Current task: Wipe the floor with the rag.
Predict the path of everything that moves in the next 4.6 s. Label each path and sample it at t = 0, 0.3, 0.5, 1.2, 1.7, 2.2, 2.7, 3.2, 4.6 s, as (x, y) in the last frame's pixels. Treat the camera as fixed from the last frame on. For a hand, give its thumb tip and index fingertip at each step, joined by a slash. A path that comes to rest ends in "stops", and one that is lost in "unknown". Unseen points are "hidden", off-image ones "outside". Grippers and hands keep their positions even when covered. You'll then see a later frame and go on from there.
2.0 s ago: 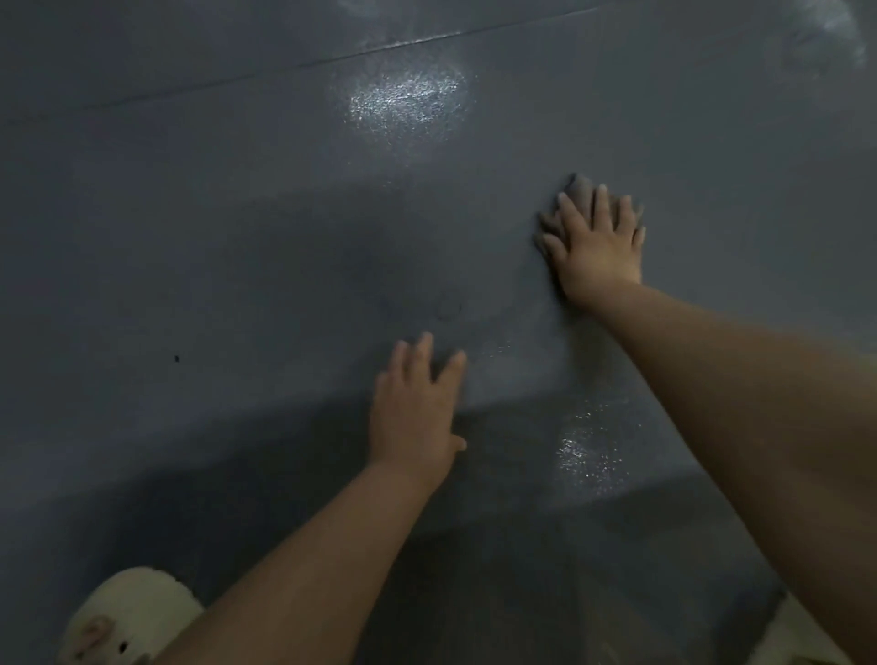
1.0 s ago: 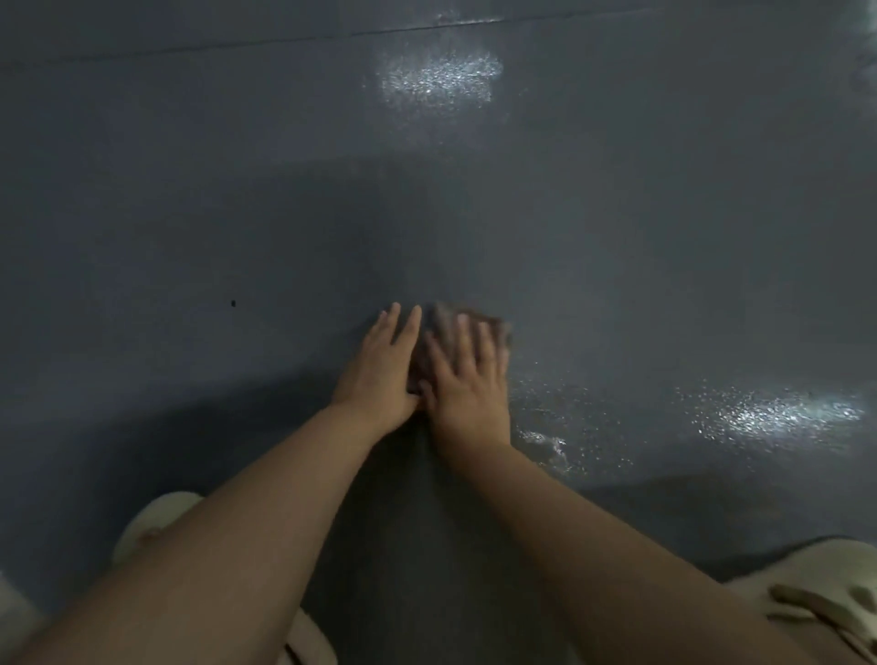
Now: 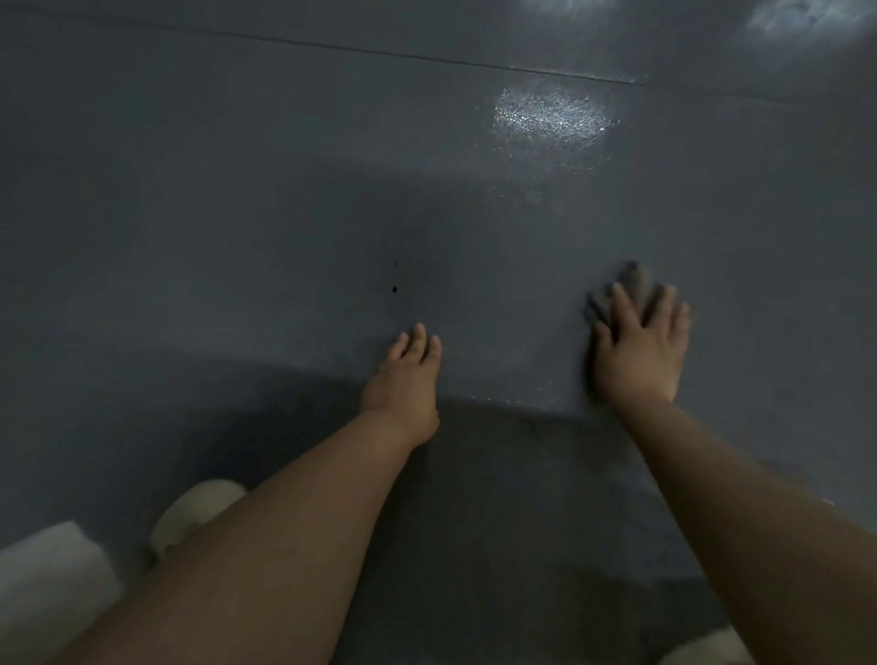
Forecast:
gray-brown rag: (628, 308) (521, 298) (518, 272) (333, 270) (332, 257) (93, 308) (308, 281) (216, 353) (144, 433)
left hand: (431, 398)/(431, 322) (425, 390)/(432, 323) (423, 383)/(433, 320) (429, 375)/(423, 340) (394, 253)/(371, 213) (121, 280)/(75, 278) (340, 302)/(335, 262) (265, 333)/(223, 310) (186, 411)/(138, 399)
right hand: (601, 321)/(615, 284) (488, 325)/(490, 280) (504, 296)/(499, 268) (310, 299)/(305, 259) (399, 258)/(410, 222) (383, 282)/(394, 238) (392, 282)/(397, 242) (437, 300)/(449, 267) (450, 334)/(457, 294)

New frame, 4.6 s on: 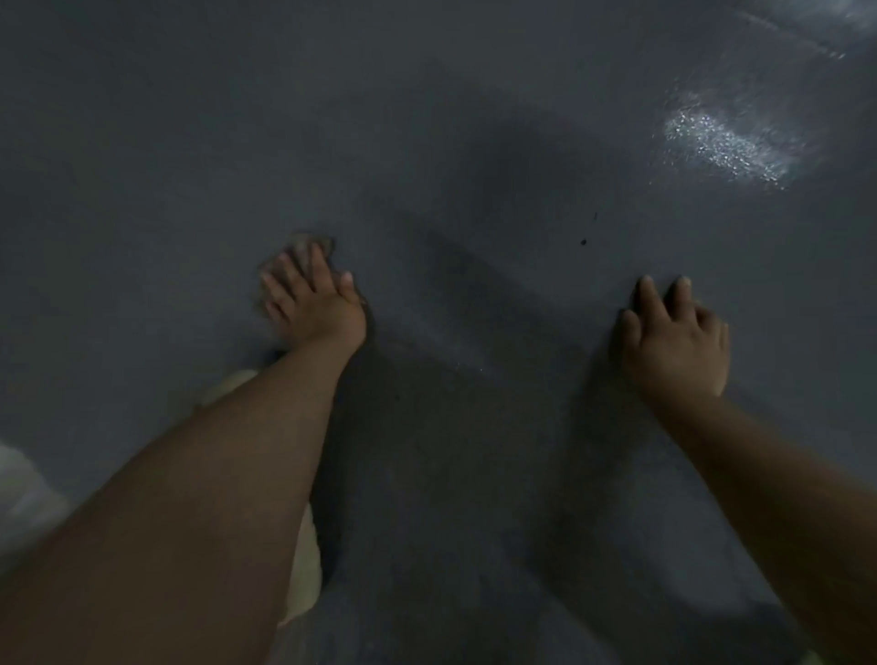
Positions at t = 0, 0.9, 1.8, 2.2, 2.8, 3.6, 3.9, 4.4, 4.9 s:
gray-brown rag: (302, 278) (311, 370) (305, 298) (562, 383) (560, 378) (568, 443) (812, 543) (592, 498) (685, 596)
left hand: (343, 274)/(306, 246) (366, 346)/(324, 334) (356, 280)/(318, 264) (601, 448)/(606, 409) (509, 431)/(497, 354) (512, 519)/(489, 400) (505, 516)/(509, 411) (472, 540)/(505, 424) outside/(559, 541)
right hand: (627, 310)/(648, 273) (625, 310)/(646, 277) (631, 316)/(645, 279) (638, 336)/(641, 300) (525, 392)/(524, 340) (538, 486)/(544, 442) (781, 531)/(834, 513) (573, 527)/(560, 471) (657, 643)/(663, 573)

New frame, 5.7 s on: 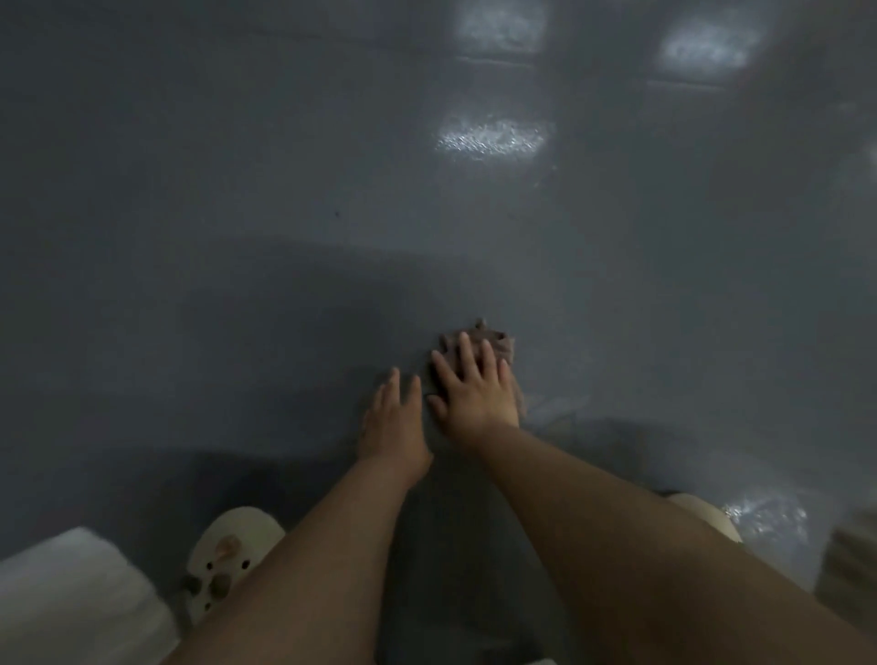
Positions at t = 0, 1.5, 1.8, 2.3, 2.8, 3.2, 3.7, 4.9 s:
gray-brown rag: (477, 357) (358, 348) (247, 379) (100, 459) (413, 406) (424, 418) (593, 423) (856, 440)
left hand: (426, 439)/(408, 365) (272, 419)/(240, 379) (244, 387)/(194, 364) (126, 433)/(75, 434) (452, 437)/(447, 386) (484, 446)/(453, 433) (571, 407)/(582, 381) (702, 408)/(717, 369)
right hand: (433, 387)/(437, 343) (315, 384)/(332, 332) (256, 385)/(251, 336) (340, 390)/(342, 347) (442, 382)/(448, 348) (527, 403)/(531, 378) (551, 471)/(564, 431) (829, 447)/(873, 444)

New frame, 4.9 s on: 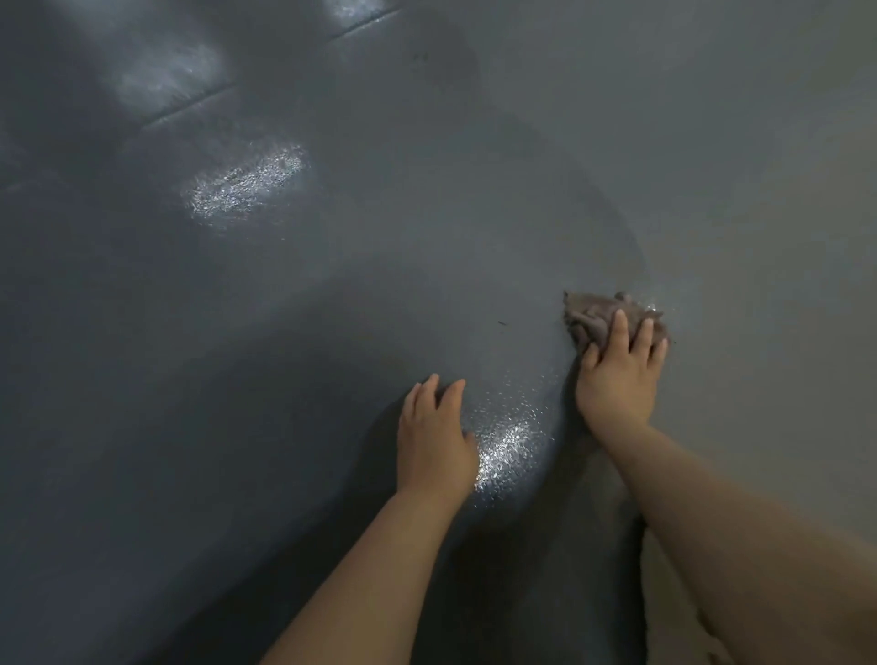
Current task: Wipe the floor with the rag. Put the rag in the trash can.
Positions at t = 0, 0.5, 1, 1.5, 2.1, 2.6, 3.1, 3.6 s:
gray-brown rag: (610, 324) (434, 495) hidden hidden hidden outside outside outside
left hand: (464, 419)/(453, 364) (425, 496)/(378, 444) unknown
right hand: (596, 347)/(624, 315) (430, 516)/(415, 500) unknown

